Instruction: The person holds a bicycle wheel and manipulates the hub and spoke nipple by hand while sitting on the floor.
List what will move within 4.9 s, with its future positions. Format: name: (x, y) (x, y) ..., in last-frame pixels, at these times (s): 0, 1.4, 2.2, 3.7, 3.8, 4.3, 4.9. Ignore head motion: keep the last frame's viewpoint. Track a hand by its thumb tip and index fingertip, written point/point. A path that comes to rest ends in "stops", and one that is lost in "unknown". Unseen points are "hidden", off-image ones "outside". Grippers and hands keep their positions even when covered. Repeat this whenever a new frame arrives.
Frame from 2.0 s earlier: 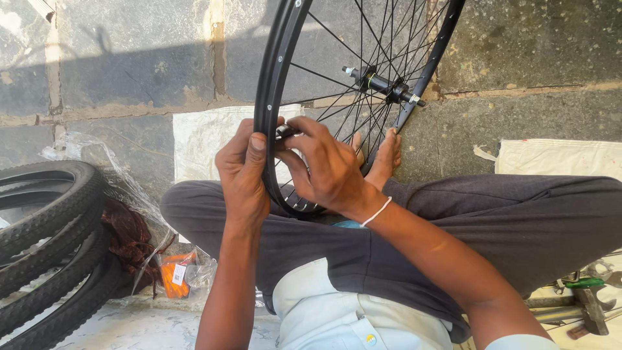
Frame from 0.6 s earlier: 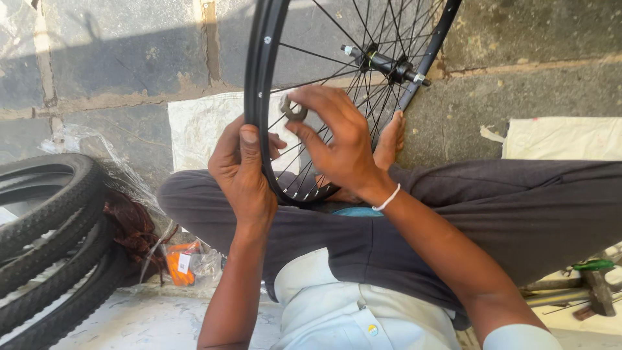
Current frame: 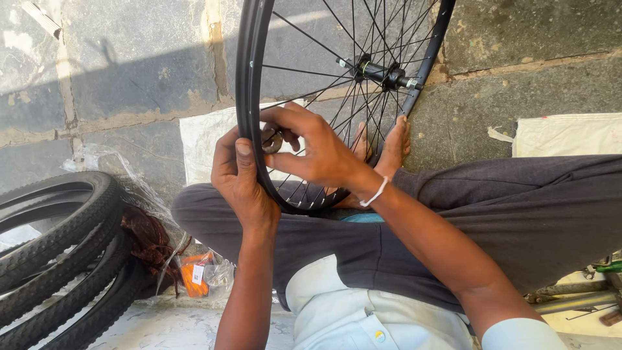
black spoked bicycle wheel: (367, 71) (367, 67) (362, 72) (357, 74) (359, 70) (354, 65) (353, 55)
small round metal spoke wrench: (271, 140) (271, 133) (282, 138) (290, 155) (288, 155) (285, 142) (282, 135)
left hand: (242, 144)/(250, 128) (242, 136)/(254, 125) (265, 163)/(265, 144) (260, 157)/(275, 145) (261, 157)/(273, 145) (260, 146)/(271, 141) (262, 138)/(276, 135)
right hand: (276, 158)/(260, 119) (283, 141)/(278, 127) (280, 144)/(279, 126) (295, 163)/(288, 132) (294, 169)/(284, 128) (284, 158)/(289, 128) (291, 156)/(286, 133)

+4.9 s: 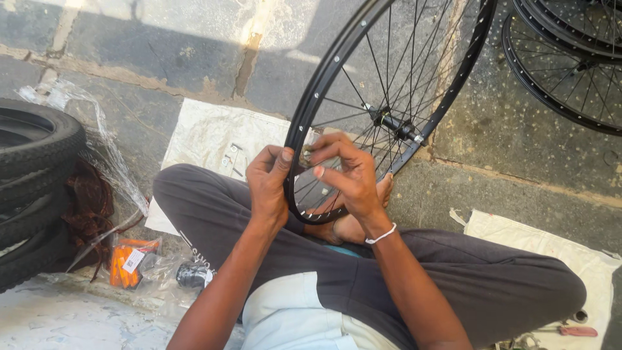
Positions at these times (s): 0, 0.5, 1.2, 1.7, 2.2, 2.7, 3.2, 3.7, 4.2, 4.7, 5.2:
black spoked bicycle wheel: (391, 115) (396, 118) (411, 118) (399, 122) (398, 124) (399, 128) (399, 123) (400, 125) (400, 124) (404, 126) (412, 132)
small round metal spoke wrench: (307, 153) (312, 156) (341, 147) (313, 144) (311, 146) (320, 147) (319, 137) (320, 144) (320, 143) (325, 139) (339, 160)
left hand: (289, 148)/(297, 151) (294, 152)/(305, 154) (312, 165)/(317, 139) (292, 138)/(294, 132) (293, 141)/(294, 140) (303, 140)/(314, 135) (302, 137)/(312, 135) (300, 136)/(309, 134) (301, 134)/(306, 139) (303, 137)/(312, 142) (305, 173)/(305, 155)
right hand: (308, 173)/(311, 152) (312, 166)/(325, 154) (344, 154)/(345, 144) (313, 160)/(317, 132) (315, 162)/(315, 141) (317, 153)/(329, 136) (312, 150)/(325, 142) (311, 150)/(325, 139) (317, 150)/(332, 139) (319, 159)/(331, 148) (335, 154)/(341, 142)

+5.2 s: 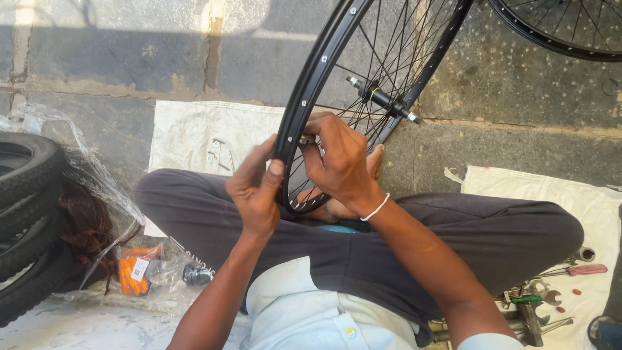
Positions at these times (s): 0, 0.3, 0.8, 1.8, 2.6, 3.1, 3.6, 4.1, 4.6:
small round metal spoke wrench: (307, 139) (300, 134) (287, 125) (288, 125) (294, 121) (308, 130) (299, 109) (284, 121) (294, 118)
left hand: (274, 159)/(273, 139) (278, 136)/(285, 112) (267, 115)/(268, 98) (266, 115)/(277, 115) (269, 114)/(282, 120) (277, 144)/(276, 124) (263, 112)/(268, 94) (264, 115)/(272, 109) (270, 110)/(278, 104)
right hand: (302, 134)/(305, 120) (327, 109)/(329, 101) (295, 142)/(289, 115) (286, 141)/(287, 118) (293, 131)/(301, 112) (302, 135)/(306, 116) (300, 125)/(309, 103) (287, 131)/(292, 114) (283, 122)/(296, 106)

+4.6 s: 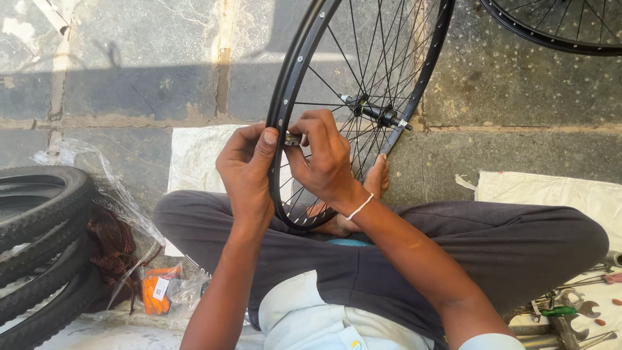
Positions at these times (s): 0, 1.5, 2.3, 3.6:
small round metal spoke wrench: (293, 139) (286, 157) (297, 161) (287, 132)
left hand: (269, 134)/(277, 127) (265, 160)/(275, 161) (273, 157)/(282, 152) (261, 132)/(269, 126)
right hand: (283, 143)/(293, 127) (289, 178)/(284, 146) (293, 164)/(295, 149) (283, 148)/(292, 126)

